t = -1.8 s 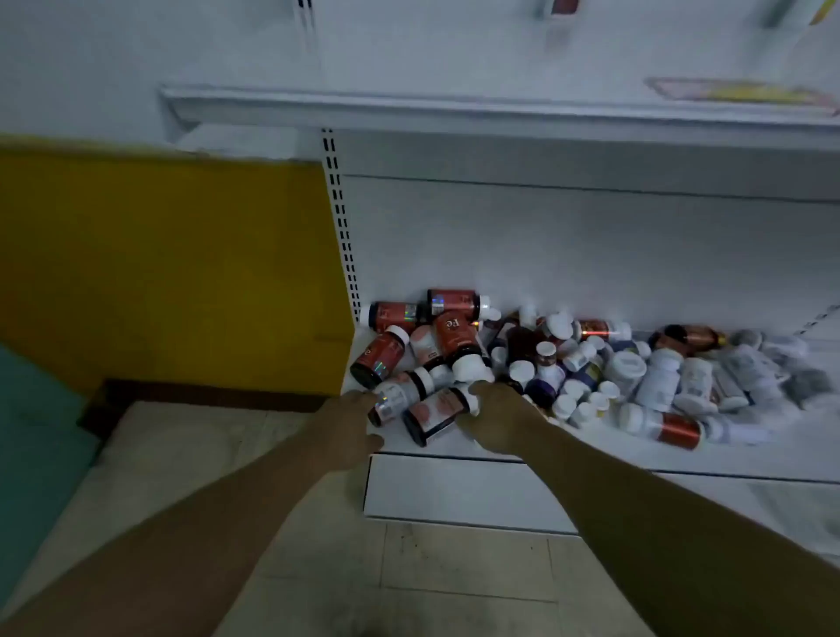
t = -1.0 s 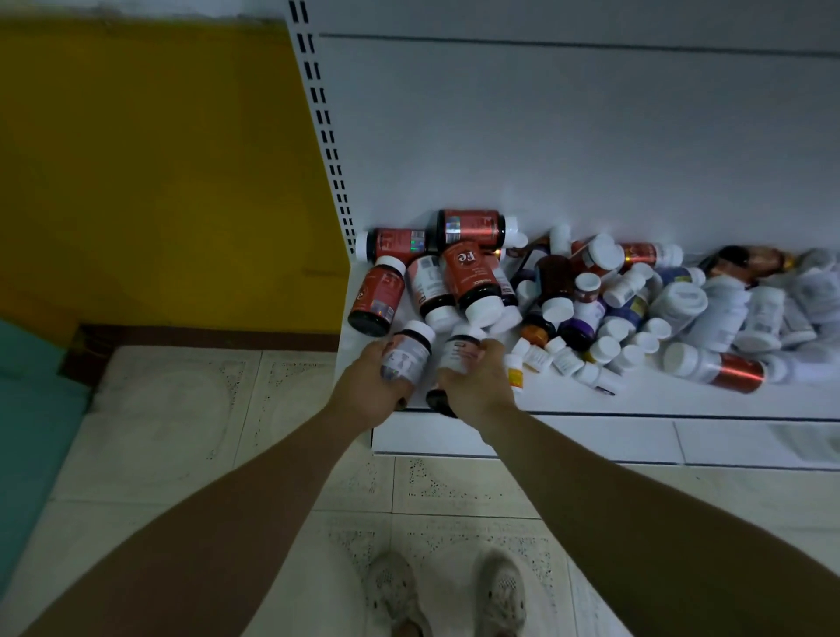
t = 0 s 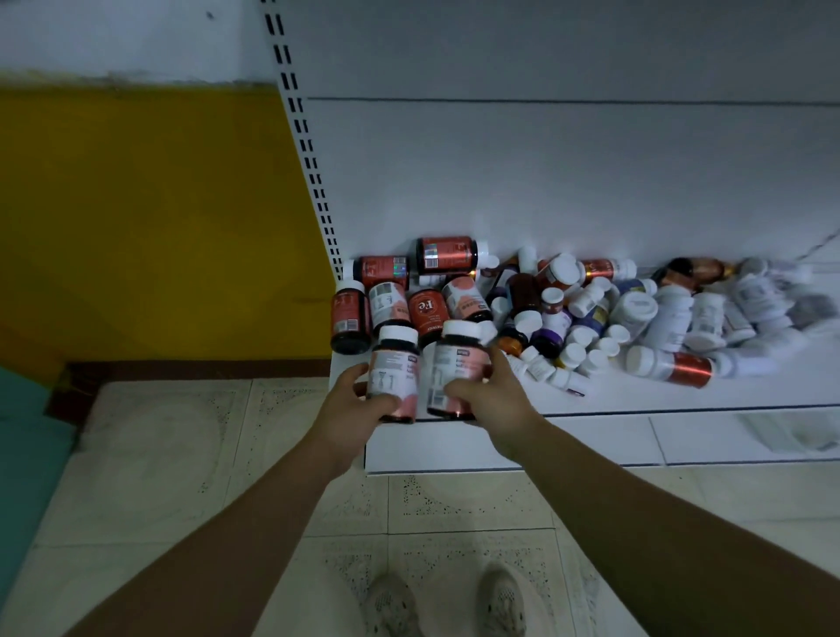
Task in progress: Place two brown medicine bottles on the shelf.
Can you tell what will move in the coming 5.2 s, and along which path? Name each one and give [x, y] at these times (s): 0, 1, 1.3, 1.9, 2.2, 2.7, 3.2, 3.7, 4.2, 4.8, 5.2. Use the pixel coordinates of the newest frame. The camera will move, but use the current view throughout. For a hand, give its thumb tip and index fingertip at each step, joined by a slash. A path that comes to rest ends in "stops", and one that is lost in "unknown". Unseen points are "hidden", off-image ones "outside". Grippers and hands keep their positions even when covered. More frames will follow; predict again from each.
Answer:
brown bottle with pink and white label: [394, 374] outside outside hidden hidden outside hidden outside outside outside outside
brown bottle with pink and white label: [458, 372] hidden hidden hidden hidden hidden hidden hidden outside outside outside
left hand: [398, 400]/[376, 363] outside outside unknown

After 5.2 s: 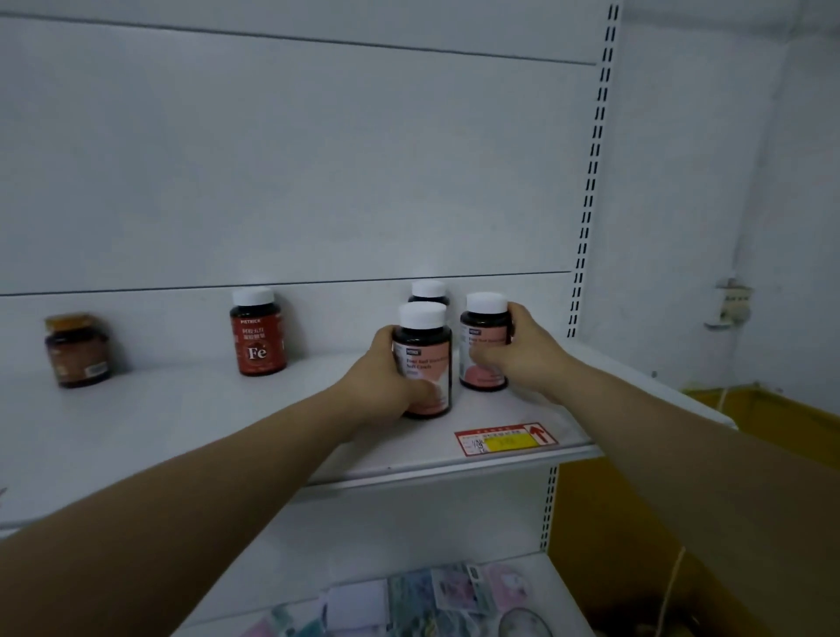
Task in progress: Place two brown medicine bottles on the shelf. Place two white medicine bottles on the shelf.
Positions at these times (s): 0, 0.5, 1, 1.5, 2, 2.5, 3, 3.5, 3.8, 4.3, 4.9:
brown bottle with pink and white label: [424, 360] [431, 338] [436, 334] hidden hidden hidden hidden hidden hidden hidden hidden
brown bottle with pink and white label: [486, 341] [477, 321] [473, 319] hidden hidden hidden hidden hidden hidden hidden hidden
left hand: [440, 393]/[413, 334] [445, 364]/[414, 314] [453, 351]/[405, 301] [205, 399]/[169, 337] unknown
right hand: [470, 350]/[487, 306] [467, 331]/[477, 297] [460, 325]/[471, 290] [187, 303]/[206, 248] unknown

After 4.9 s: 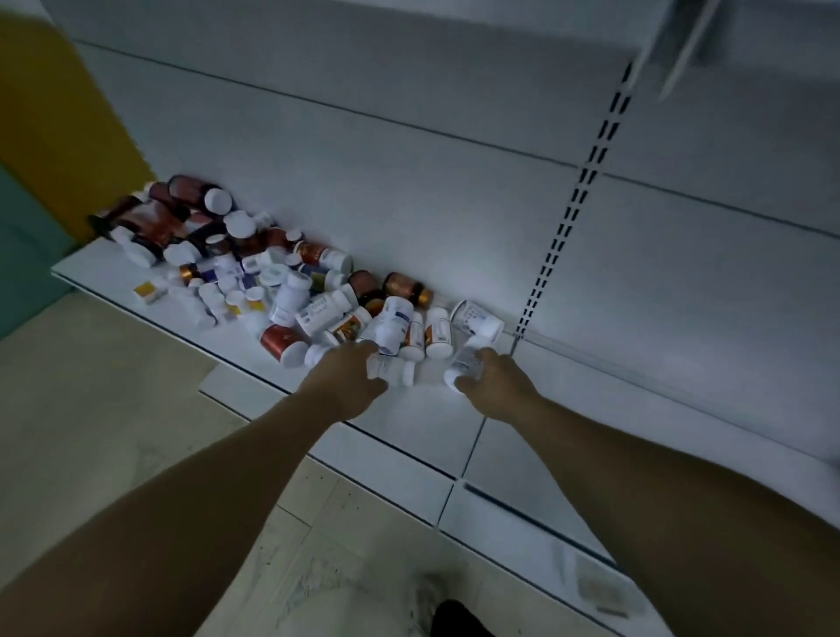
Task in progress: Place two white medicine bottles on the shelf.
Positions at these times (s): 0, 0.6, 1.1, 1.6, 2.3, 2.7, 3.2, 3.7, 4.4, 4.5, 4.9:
wide white medicine bottle: [476, 320] [481, 326] [522, 316] [431, 452] hidden hidden hidden hidden hidden hidden hidden
wide white medicine bottle: [466, 366] [487, 382] [548, 388] [588, 570] hidden hidden hidden hidden hidden hidden hidden
left hand: [388, 377]/[379, 341] [461, 327]/[481, 297] [518, 331]/[515, 297] [360, 407]/[458, 432] unknown
right hand: [455, 377]/[478, 352] [481, 394]/[496, 366] [528, 400]/[532, 379] [634, 631]/[580, 513] unknown

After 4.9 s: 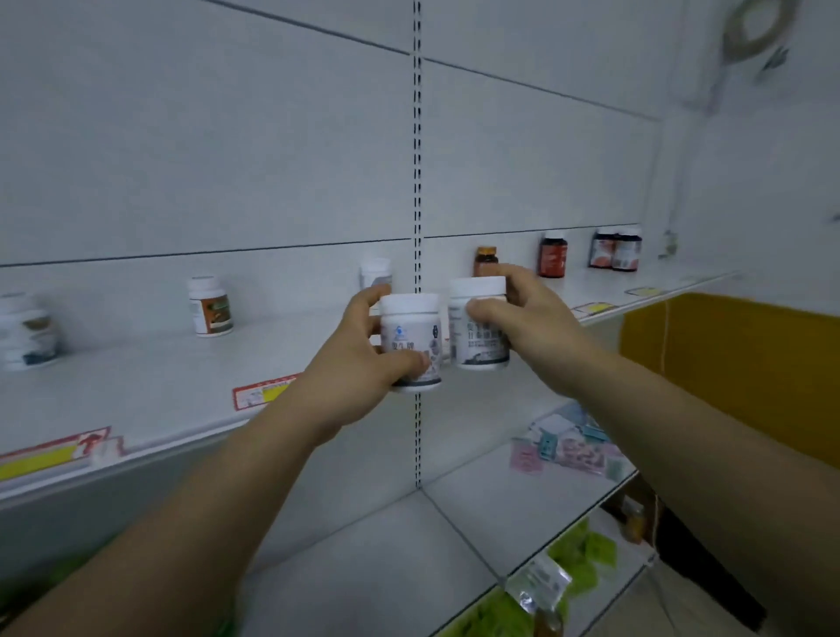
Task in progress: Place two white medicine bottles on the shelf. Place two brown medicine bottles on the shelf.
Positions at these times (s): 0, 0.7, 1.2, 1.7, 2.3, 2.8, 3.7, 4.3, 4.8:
wide white medicine bottle: [411, 341] [406, 310] [398, 300] [391, 291] [397, 288] hidden hidden hidden hidden
wide white medicine bottle: [479, 323] [441, 280] [420, 284] [409, 279] [411, 278] hidden hidden hidden hidden
left hand: [426, 356]/[395, 281] [417, 325]/[389, 274] [409, 313]/[383, 272] [398, 300]/[374, 277] [411, 298]/[371, 269] [266, 337]/[213, 296] unknown
right hand: [466, 301]/[474, 270] [434, 271]/[433, 246] [414, 279]/[410, 259] [405, 278]/[405, 263] [412, 268]/[405, 241] [256, 252]/[239, 226] unknown

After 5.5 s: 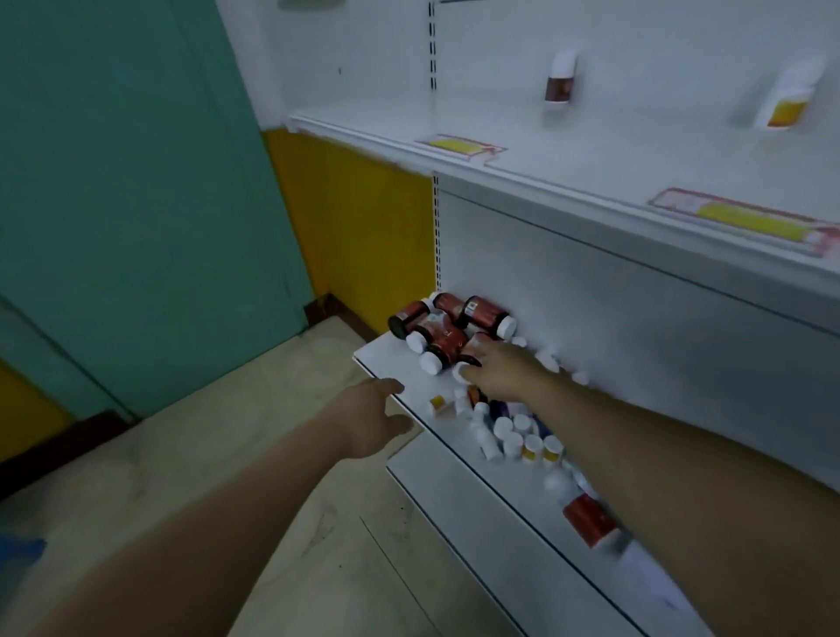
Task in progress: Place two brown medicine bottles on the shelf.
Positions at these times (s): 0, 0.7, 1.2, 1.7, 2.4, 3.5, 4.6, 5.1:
brown bottle with red Fe label: [409, 317] [409, 317] [410, 313] [411, 327] [397, 337] [354, 262] outside hidden
brown bottle with white label and pink circle: [428, 330] [428, 330] [428, 330] [429, 326] [397, 342] [326, 293] hidden hidden
left hand: [413, 414]/[401, 379] [374, 313]/[378, 305] [399, 313]/[405, 309] [401, 325]/[403, 316] [382, 333]/[393, 326] [319, 226]/[346, 251] outside unknown
right hand: [459, 367]/[470, 369] [425, 313]/[436, 317] [411, 325]/[435, 323] [407, 331]/[436, 324] [400, 320]/[422, 325] [311, 245]/[355, 260] unknown

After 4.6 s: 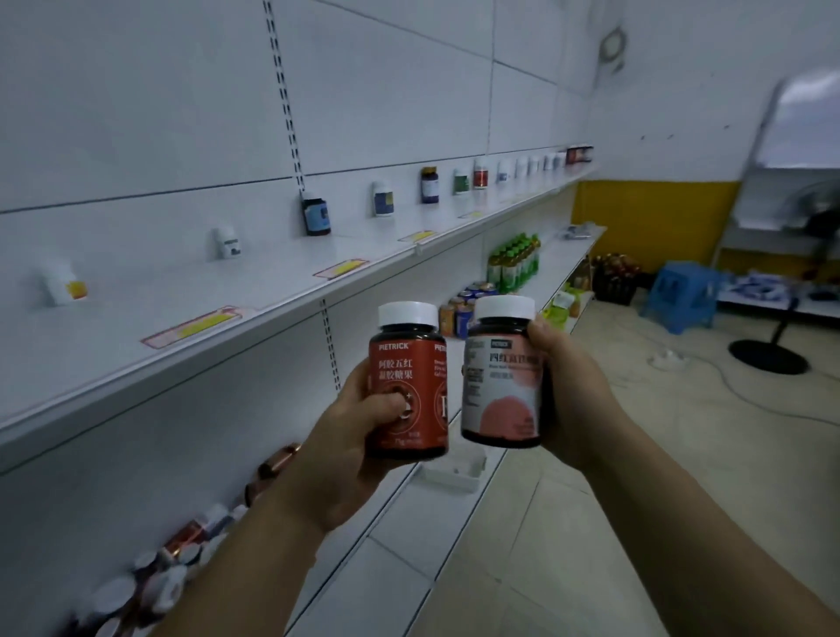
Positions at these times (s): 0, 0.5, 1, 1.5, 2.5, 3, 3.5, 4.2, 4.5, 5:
brown bottle with red Fe label: [407, 381] [574, 264] [677, 215] [656, 192] [663, 162] [643, 153] [618, 145] [590, 154] [588, 153] [578, 153]
brown bottle with white label and pink circle: [503, 373] [645, 277] [730, 218] [696, 193] [680, 162] [659, 152] [622, 143] [588, 154] stops
left hand: [410, 415]/[411, 356] [574, 277]/[568, 236] [676, 223]/[672, 197] [656, 197]/[652, 179] [666, 165]/[658, 154] [645, 155]/[638, 145] [622, 147]/[614, 139] [591, 158]/[583, 146] [588, 158]/[583, 141] [577, 157]/[572, 143]
right hand: [521, 329]/[489, 321] [665, 246]/[644, 253] [730, 199]/[729, 201] [697, 181]/[696, 182] [682, 151]/[678, 154] [660, 143]/[657, 146] [625, 135]/[620, 137] [591, 148]/[587, 146] stops

